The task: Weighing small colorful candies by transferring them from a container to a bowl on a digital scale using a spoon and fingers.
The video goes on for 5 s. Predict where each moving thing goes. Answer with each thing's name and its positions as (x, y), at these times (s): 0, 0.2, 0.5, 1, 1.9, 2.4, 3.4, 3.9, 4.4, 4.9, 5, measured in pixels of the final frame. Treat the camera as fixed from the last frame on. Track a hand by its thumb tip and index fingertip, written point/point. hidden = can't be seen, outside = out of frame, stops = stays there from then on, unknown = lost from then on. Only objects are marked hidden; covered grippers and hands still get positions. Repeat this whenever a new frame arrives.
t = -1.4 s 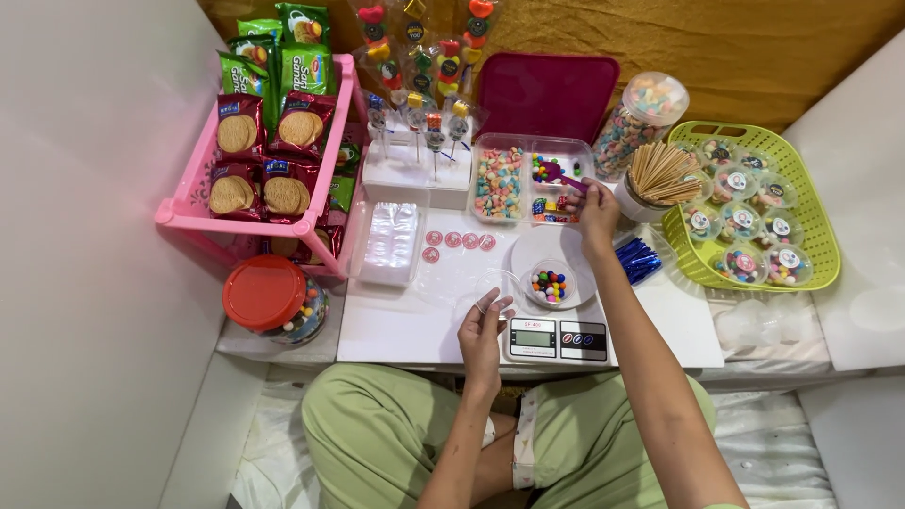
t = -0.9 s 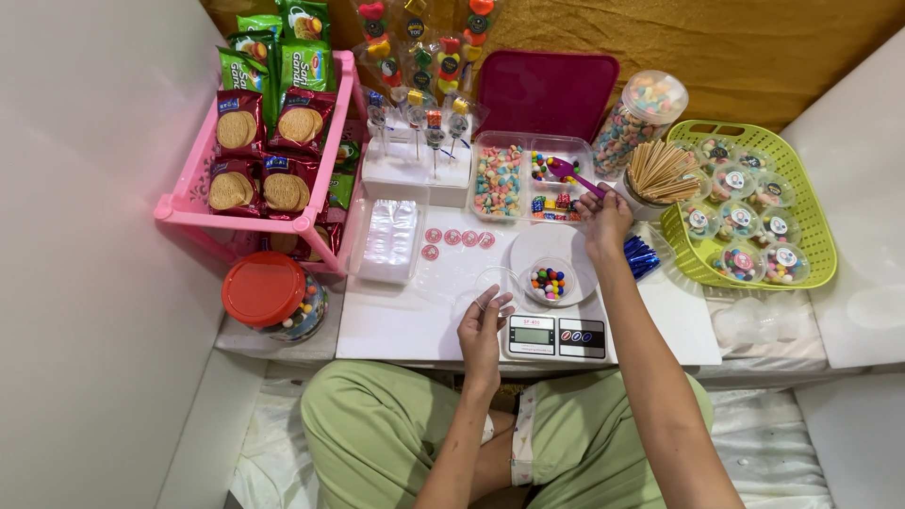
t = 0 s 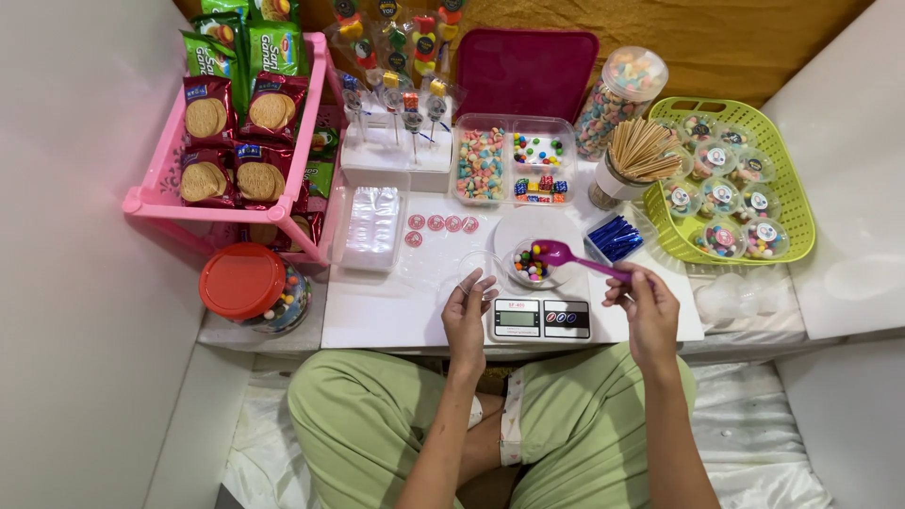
purple plastic spoon: (581, 262) (580, 270) (592, 274) (560, 269) (593, 191) (554, 158) (565, 165) (585, 246) (586, 272) (592, 278) (593, 276)
right hand: (639, 271)/(620, 263) (632, 282)/(615, 272) (636, 292)/(620, 280) (594, 285)/(578, 275) (619, 207)/(608, 196) (575, 160)/(564, 155) (608, 177)/(592, 170) (645, 256)/(627, 249) (638, 290)/(621, 278) stops

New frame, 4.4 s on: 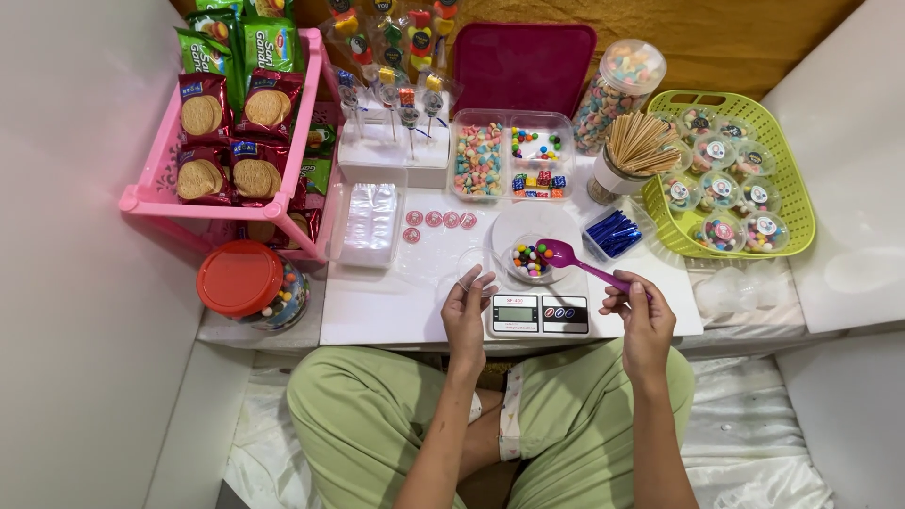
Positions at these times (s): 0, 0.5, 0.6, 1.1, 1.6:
purple plastic spoon: (584, 266) (590, 272) (590, 270) (581, 264) (594, 177)
right hand: (636, 284)/(619, 271) (638, 289)/(619, 277) (640, 287)/(621, 276) (620, 284)/(604, 273) (620, 197)/(612, 182)

